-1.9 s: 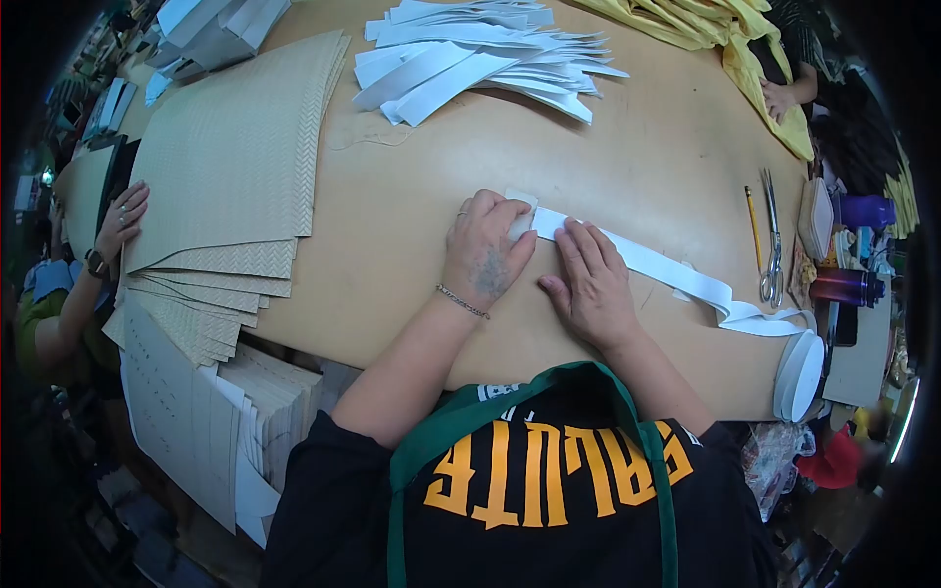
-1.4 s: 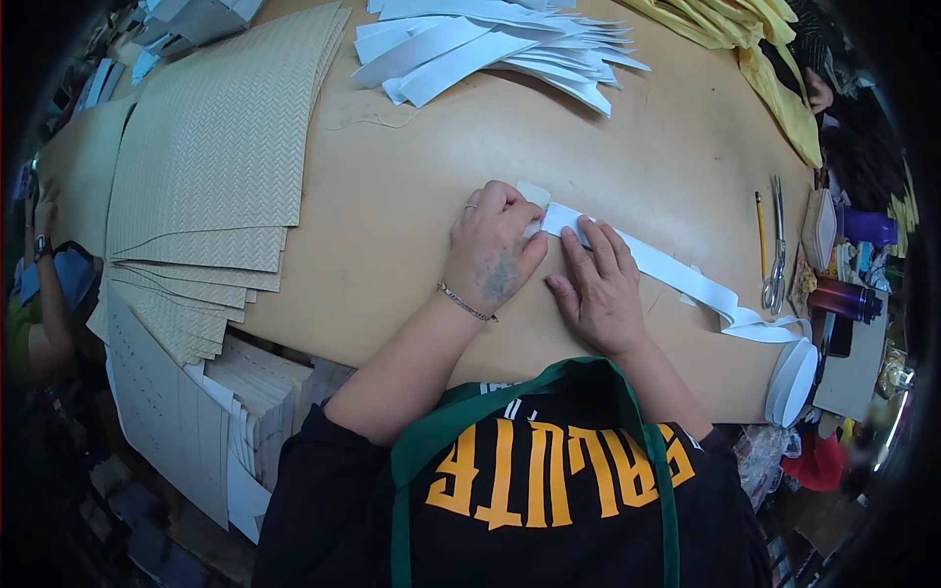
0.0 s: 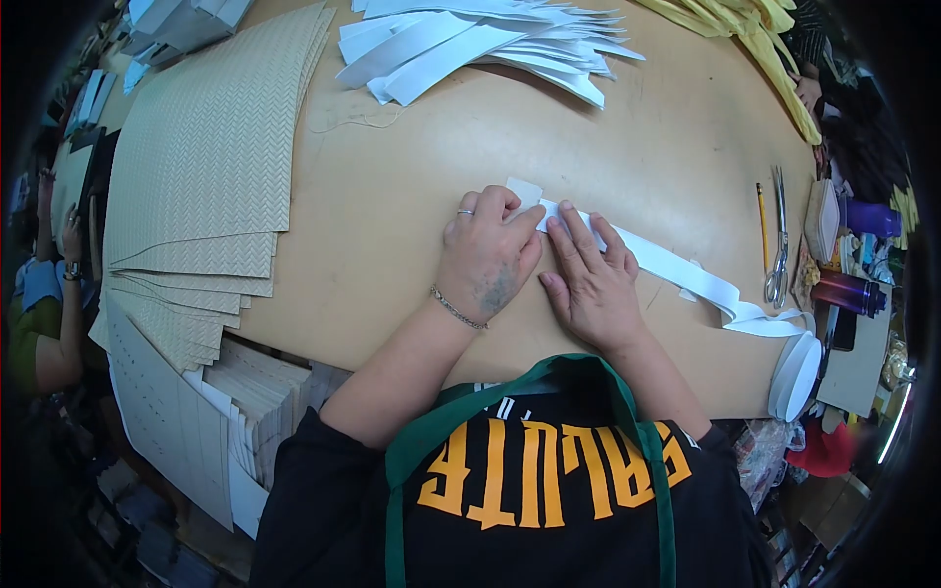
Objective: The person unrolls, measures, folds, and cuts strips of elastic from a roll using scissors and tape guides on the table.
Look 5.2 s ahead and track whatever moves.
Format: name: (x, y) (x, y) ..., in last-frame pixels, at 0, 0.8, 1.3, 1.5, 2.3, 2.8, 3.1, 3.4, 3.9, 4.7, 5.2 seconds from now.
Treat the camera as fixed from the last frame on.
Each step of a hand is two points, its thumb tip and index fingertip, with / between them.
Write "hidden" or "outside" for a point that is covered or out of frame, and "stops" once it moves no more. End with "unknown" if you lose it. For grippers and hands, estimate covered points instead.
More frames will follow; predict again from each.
metal scissors: (782, 243) (782, 243) (782, 243) (782, 243) (782, 243) (782, 243) (782, 243) (782, 243) (782, 243) (783, 247) (845, 353)
long white elastic band: (670, 266) (678, 270) (695, 280) (708, 287) (714, 290) (720, 294) stops
left hand: (528, 239)/(537, 215) (528, 235)/(528, 225) (536, 228)/(540, 217) (545, 245)/(562, 229) (551, 257)/(580, 227) (589, 271)/(628, 244) (620, 293)/(658, 257) (627, 291)/(661, 258) (641, 296)/(665, 266) (628, 295)/(656, 260) (628, 293)/(655, 260)
right hand: (547, 276)/(553, 222) (547, 276)/(555, 224) (549, 276)/(558, 225) (550, 277)/(560, 227) (612, 308)/(646, 268) (611, 308)/(641, 267) (618, 306)/(646, 268) (624, 310)/(655, 272) (636, 317)/(677, 283) (776, 284)/(778, 288) (836, 388)/(804, 381)

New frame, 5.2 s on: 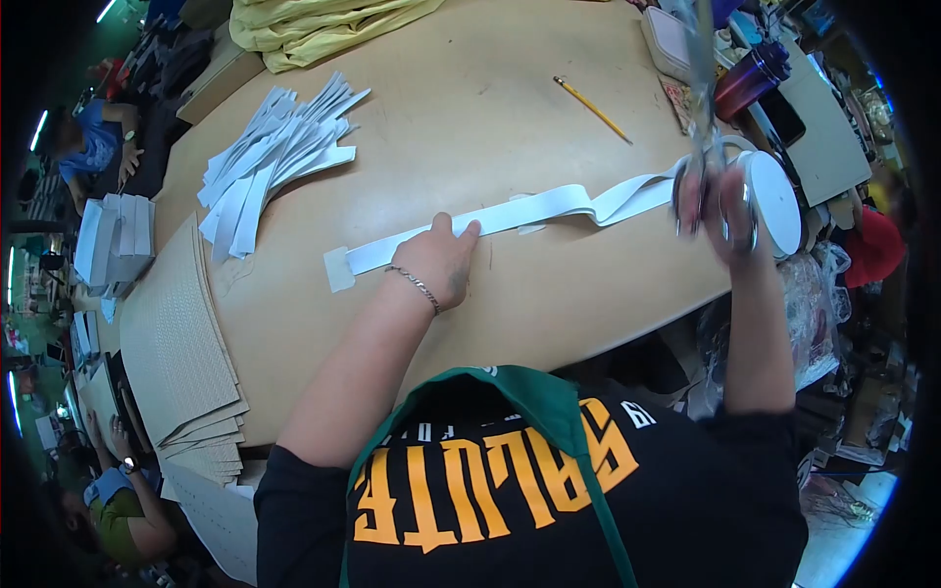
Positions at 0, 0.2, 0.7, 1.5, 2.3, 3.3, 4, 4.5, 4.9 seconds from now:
metal scissors: (706, 125) (591, 318) (561, 331) (539, 299) (542, 294) (544, 296) (542, 294) (647, 204) (613, 103)
long white elastic band: (559, 201) (557, 201) (559, 198) (559, 199) (556, 205) (557, 207) (557, 206) (615, 205) (615, 205)
right hand: (730, 172)/(694, 202) (611, 370)/(616, 389) (580, 365)/(582, 400) (540, 335)/(554, 372) (539, 343)/(551, 373) (530, 345)/(543, 372) (532, 337)/(555, 370) (651, 271)/(636, 269) (633, 138)/(645, 129)

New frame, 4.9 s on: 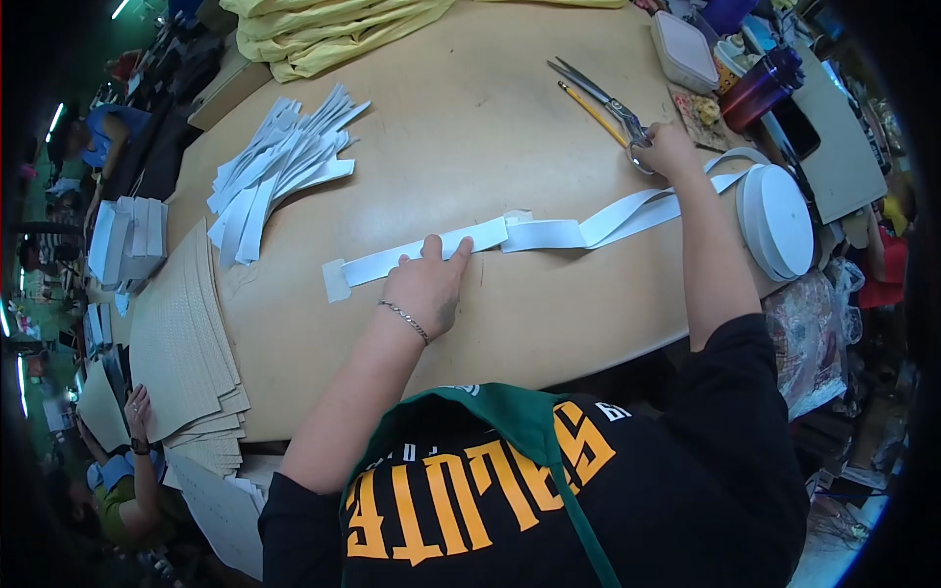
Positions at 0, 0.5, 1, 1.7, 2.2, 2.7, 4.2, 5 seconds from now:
long white elastic band: (617, 219) (669, 198) (631, 189) stops
short white elastic strip: (426, 251) (432, 248) (432, 249) (423, 252) (414, 254) (420, 253) (416, 254) (428, 313)
left hand: (438, 299)/(459, 245) (435, 299)/(462, 245) (435, 294)/(463, 241) (436, 291)/(448, 241) (435, 309)/(409, 266) (428, 316)/(399, 269) (431, 314)/(401, 270) (389, 331)/(383, 330)
right hand: (637, 151)/(650, 142) (581, 154)/(584, 127) (499, 285)/(503, 245) (497, 281)/(506, 232) (495, 280)/(498, 227) (501, 282)/(502, 232) (481, 254)/(475, 228) (465, 326)/(450, 288)

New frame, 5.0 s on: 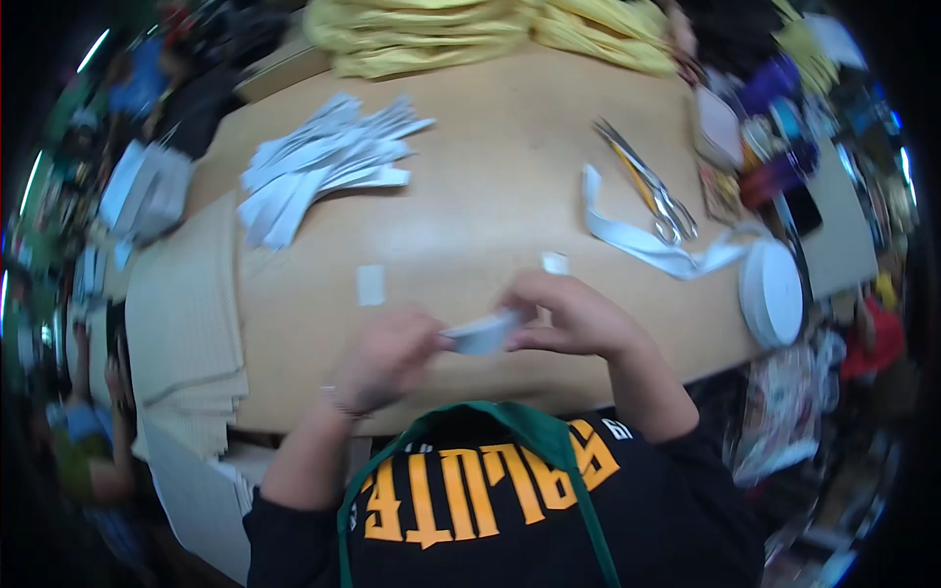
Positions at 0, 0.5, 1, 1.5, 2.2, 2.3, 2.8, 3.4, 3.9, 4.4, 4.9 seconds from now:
long white elastic band: (654, 251) (669, 258) (696, 300) (699, 295) (595, 286) (594, 287) (579, 269) (574, 258) (569, 303) (580, 313) (588, 317)
roll of white elastic: (772, 294) (772, 294) (772, 294) (773, 295) (755, 277) (760, 288) hidden hidden hidden (760, 281) (760, 281)
left hand: (443, 343)/(438, 341) (435, 208)/(455, 152) (607, 342)/(602, 331) (606, 323)/(592, 333) (416, 348)/(405, 351) (426, 352)/(415, 352) (420, 353)/(415, 351) (388, 332)/(396, 325) (409, 349)/(404, 347) (433, 362)/(432, 357) (428, 347)/(431, 330)
right hand: (513, 349)/(505, 313) (587, 239)/(594, 229) (619, 350)/(624, 341) (742, 279)/(774, 267) (756, 337)/(770, 307) (752, 350)/(773, 328) (541, 537)/(538, 526) (453, 559)/(468, 557) (515, 501)/(525, 492) (557, 381)/(561, 347) (455, 342)/(455, 327)

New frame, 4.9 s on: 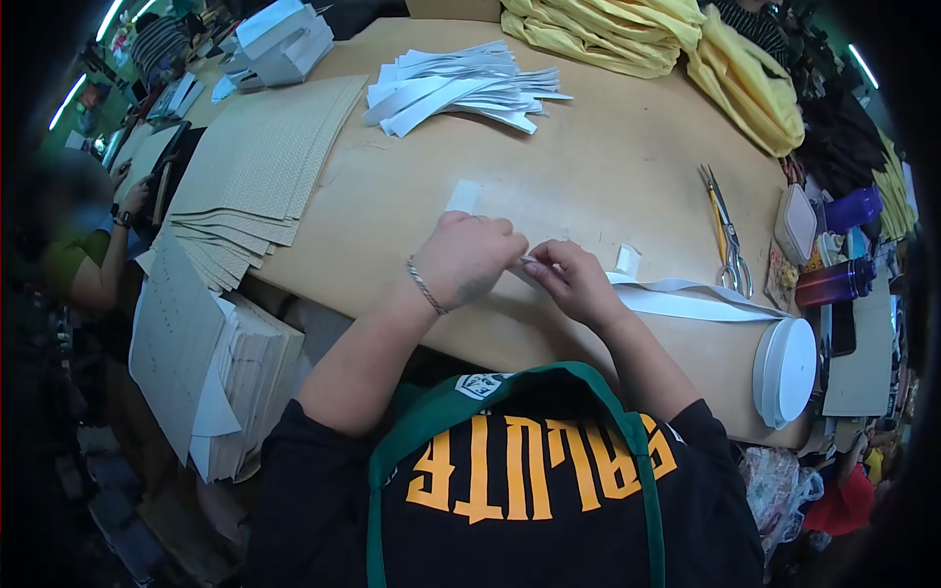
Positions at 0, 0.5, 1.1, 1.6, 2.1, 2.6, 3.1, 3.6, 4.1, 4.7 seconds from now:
long white elastic band: (653, 298) (651, 295) (653, 289) (622, 293) (635, 303) (617, 292) (615, 288) (648, 299) (636, 286) (636, 278)
left hand: (504, 260)/(514, 246) (518, 230)/(513, 216) (515, 218)/(515, 210) (474, 218)/(473, 216) (480, 226)/(478, 223) (475, 239)/(477, 233) (479, 241)/(479, 235) (507, 268)/(512, 259) (489, 261)/(498, 259) (501, 205)/(501, 203)
right hand: (528, 269)/(531, 260) (538, 260)/(534, 251) (535, 260)/(536, 242) (620, 300)/(633, 288) (732, 332)/(763, 321) (758, 380)/(792, 364) (720, 314)/(751, 294) (512, 273)/(517, 237) (502, 275)/(508, 267) (534, 230)/(539, 231)

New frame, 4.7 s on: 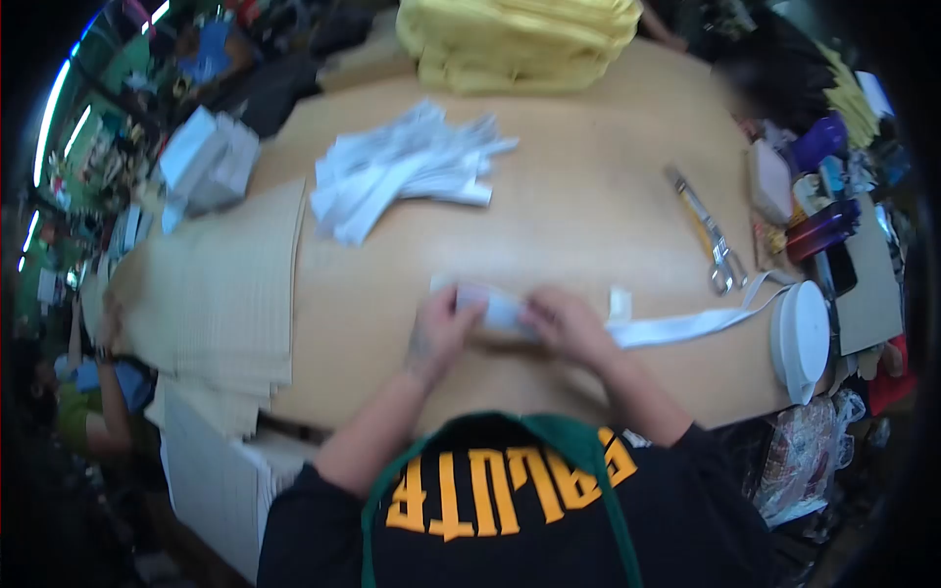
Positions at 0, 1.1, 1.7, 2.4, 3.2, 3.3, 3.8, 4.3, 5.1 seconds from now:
long white elastic band: (632, 334) (642, 313) (619, 320) (631, 320) (606, 323) stops
left hand: (481, 302)/(480, 297) (506, 275)/(502, 271) (491, 287)/(488, 290) (502, 293)/(505, 295) (439, 314)/(437, 307) (444, 316)/(441, 309) (452, 314)/(448, 306) stops
right hand: (521, 318)/(526, 314) (534, 296)/(535, 293) (643, 323)/(644, 322) (518, 321)/(525, 306) (494, 318)/(490, 307) (489, 319)/(486, 307) (487, 321)/(479, 306) stops

